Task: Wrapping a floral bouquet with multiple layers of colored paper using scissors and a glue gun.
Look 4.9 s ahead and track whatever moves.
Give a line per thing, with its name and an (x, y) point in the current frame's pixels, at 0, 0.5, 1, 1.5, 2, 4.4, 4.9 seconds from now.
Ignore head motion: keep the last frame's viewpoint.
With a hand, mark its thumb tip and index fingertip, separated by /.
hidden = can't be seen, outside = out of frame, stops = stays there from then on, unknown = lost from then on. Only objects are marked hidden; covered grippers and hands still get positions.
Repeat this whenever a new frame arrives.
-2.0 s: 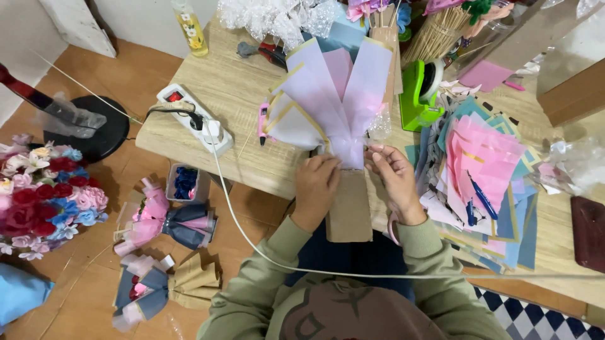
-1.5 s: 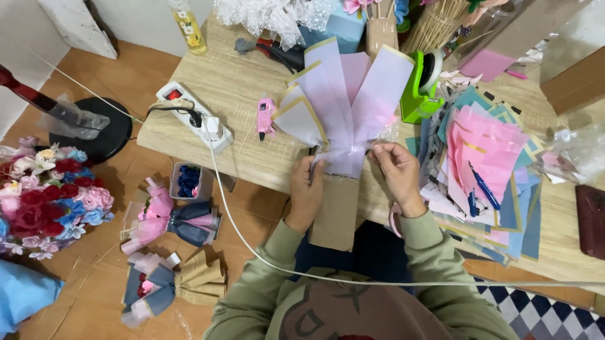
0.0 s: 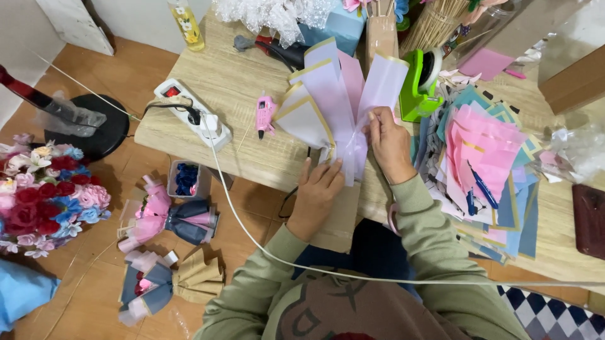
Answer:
bouquet wrapped in lilac and pink paper on cardboard: (350, 140) (351, 146) (357, 141) (353, 137) (350, 135) (354, 142) (361, 147)
pale grey-white gold-edged paper sheet: (304, 121) (305, 127) (306, 124) (305, 127) (304, 126) (305, 128) (307, 133)
folded lilac gold-edged paper sheet: (323, 94) (328, 108) (327, 109) (329, 113) (328, 111) (326, 109) (329, 115)
strip of clear tape: (361, 127) (396, 105) (461, 153) outside outside hidden hidden
left hand: (341, 176)/(340, 176) (341, 183)/(340, 187) (341, 190)/(342, 172) (342, 187)/(339, 171) (336, 190)/(339, 172) (342, 191)/(342, 173) (330, 184)/(335, 177)
right hand: (371, 116)/(371, 116) (412, 97)/(410, 96) (489, 157)/(486, 154) outside outside unknown

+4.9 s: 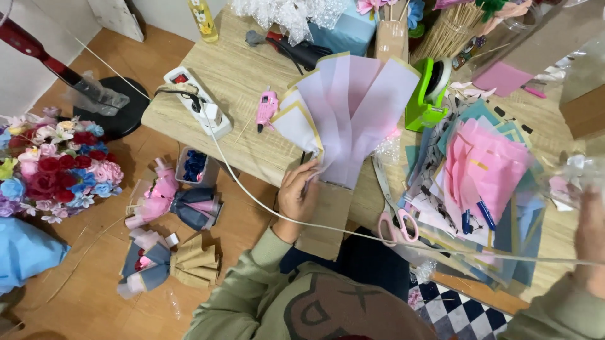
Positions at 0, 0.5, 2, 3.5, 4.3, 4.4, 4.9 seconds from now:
bouquet wrapped in lilac and pink paper on cardboard: (348, 144) (350, 147) (361, 153) (338, 151) (337, 118) (337, 112) (341, 138)
pale grey-white gold-edged paper sheet: (298, 125) (304, 134) (393, 153) (354, 126) (395, 146) (402, 147) (394, 125)
folded lilac gold-edged paper sheet: (320, 109) (321, 113) (359, 135) (318, 137) (322, 109) (326, 106) (330, 125)
left hand: (315, 177)/(319, 170) (330, 206)/(343, 192) (356, 185)/(329, 162) (341, 169)/(322, 163) (339, 160)/(323, 149) (341, 159)/(324, 149) (347, 164)/(326, 153)
right hand: (584, 199)/(591, 184) (341, 194)/(373, 159) (385, 184)/(373, 182) (362, 172)/(363, 173) (464, 173)/(460, 173) (468, 174)/(465, 175) (364, 174)/(387, 156)

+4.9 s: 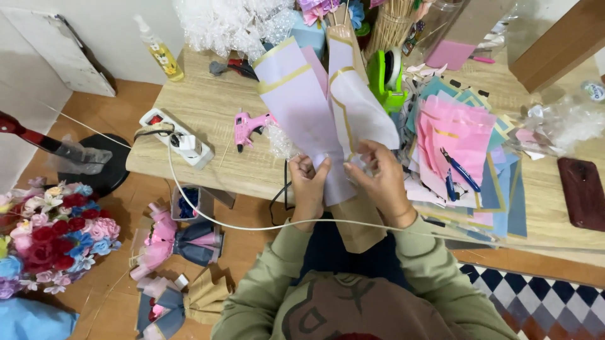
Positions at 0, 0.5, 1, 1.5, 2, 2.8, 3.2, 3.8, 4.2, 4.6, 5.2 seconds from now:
bouquet wrapped in lilac and pink paper on cardboard: (317, 137) (320, 137) (316, 117) (312, 114) (311, 101) stops
pale grey-white gold-edged paper sheet: (361, 113) (378, 126) (438, 122) (452, 141) (414, 148) (431, 148) (430, 148) (416, 157) (438, 129) (394, 147) (429, 204)
folded lilac gold-edged paper sheet: (304, 127) (306, 127) (300, 109) (288, 111) (299, 111) stops
left hand: (329, 160)/(308, 155) (323, 158)/(302, 152) (319, 138)/(302, 132) (310, 141)/(279, 134) (349, 152)/(354, 159) (341, 142)/(343, 142) (342, 139)/(345, 146) (350, 154)/(342, 152) (346, 172)/(333, 144) (348, 147)/(357, 134) (414, 202)/(400, 184)
right hand: (345, 164)/(363, 143) (386, 144)/(386, 145) (473, 132)/(471, 131) (491, 162)/(490, 144) (483, 167)/(480, 156) (514, 168)/(507, 175) (515, 168)/(507, 175) (492, 172)/(496, 176) (504, 173)/(504, 184) (442, 207)/(451, 205) (445, 162)/(443, 161)

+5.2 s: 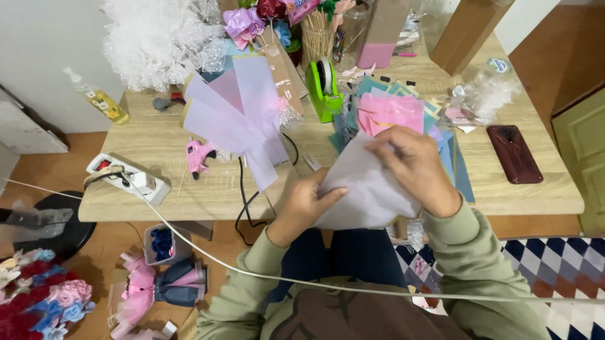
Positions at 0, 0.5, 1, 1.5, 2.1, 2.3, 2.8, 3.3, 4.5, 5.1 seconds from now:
pale grey-white gold-edged paper sheet: (367, 187) (372, 186) (388, 184) (336, 161) (276, 162) (275, 166) (272, 172) (288, 170) (385, 143) hidden
stack of pink and assorted wrapping papers: (390, 115) (390, 115) (390, 115) (390, 115) (393, 122) (390, 124) (387, 126) (391, 126) (466, 109) (397, 129)
blue-handled cutting pliers: hidden hidden hidden (406, 156) (392, 144) (391, 143) (404, 152) (396, 143) hidden (404, 162)
left hand: (354, 187)/(341, 175) (307, 182)/(304, 180) (279, 183)/(307, 169) (317, 181)/(308, 171) (260, 189)/(250, 173) (259, 192)/(249, 176) (256, 193)/(251, 182) (268, 196)/(265, 185) (377, 143)/(365, 136) (367, 144)/(353, 117)
right hand: (369, 145)/(368, 145) (437, 130)/(449, 132) (460, 178)/(457, 181) (395, 194)/(401, 190) (368, 187)/(383, 144) (375, 177)/(384, 145) (378, 172)/(387, 143) (385, 177)/(389, 146) (470, 148)/(469, 151) (394, 190)/(405, 137)

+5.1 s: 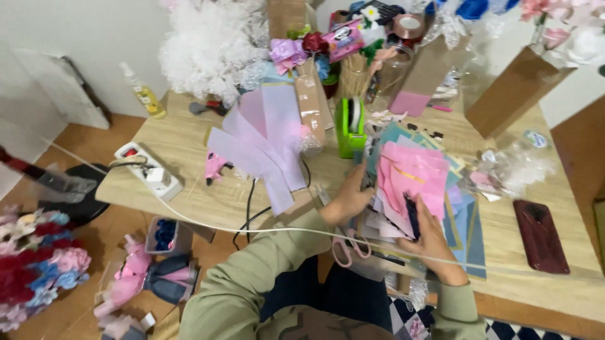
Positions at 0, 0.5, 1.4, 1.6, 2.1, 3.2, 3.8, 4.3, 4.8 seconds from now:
bouquet wrapped in lilac and pink paper on cardboard: (274, 151) (277, 159) (266, 160) (266, 158) (267, 159) (279, 154) (279, 154) (270, 156) (259, 166)
folded lilac gold-edged paper sheet: (253, 162) (250, 158) (237, 151) (235, 149) (238, 150) (255, 153) (255, 153) (239, 156) (225, 166)
left hand: (374, 190)/(367, 160) (293, 205)/(270, 183) (272, 196)/(259, 167) (270, 197)/(262, 167) (270, 199)/(263, 168) (275, 193)/(268, 176) (271, 198)/(265, 180) (268, 195)/(264, 196) (227, 201)/(232, 199)
right hand: (394, 243)/(416, 192) (388, 222)/(392, 204) (262, 183)/(257, 174) (261, 182)/(258, 174) (273, 185)/(277, 184) (551, 177)/(550, 198) (576, 171)/(583, 176) (357, 186)/(359, 178) (245, 222)/(254, 185)

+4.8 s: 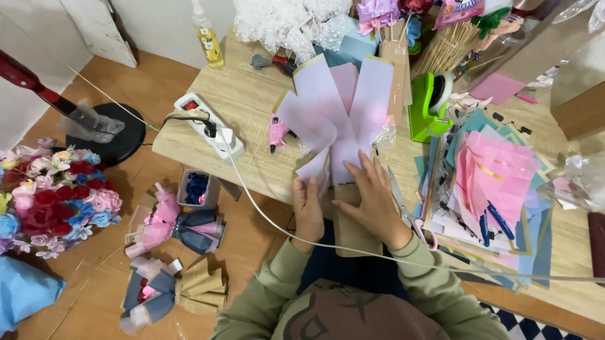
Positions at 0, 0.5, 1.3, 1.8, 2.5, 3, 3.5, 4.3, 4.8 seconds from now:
bouquet wrapped in lilac and pink paper on cardboard: (348, 142) (350, 143) (368, 142) (381, 147) (360, 134) (382, 120) (358, 124) stops
folded lilac gold-edged paper sheet: (310, 137) (308, 137) (304, 148) (342, 181) (305, 164) (270, 178) (310, 169) (440, 214) (467, 213)
left hand: (311, 175)/(314, 174) (296, 179)/(279, 173) (342, 177)/(333, 162) (340, 173)/(339, 176) (285, 177)/(292, 182) (246, 198)/(253, 201) (284, 183)/(291, 185) (442, 247)/(439, 192) (465, 242)/(465, 200)
right hand: (333, 202)/(345, 163) (341, 202)/(346, 166) (359, 202)/(372, 169) (372, 201)/(387, 168) (350, 198)/(365, 160) (362, 180)/(379, 145) (346, 225)/(363, 184) (528, 220)/(521, 218) outside

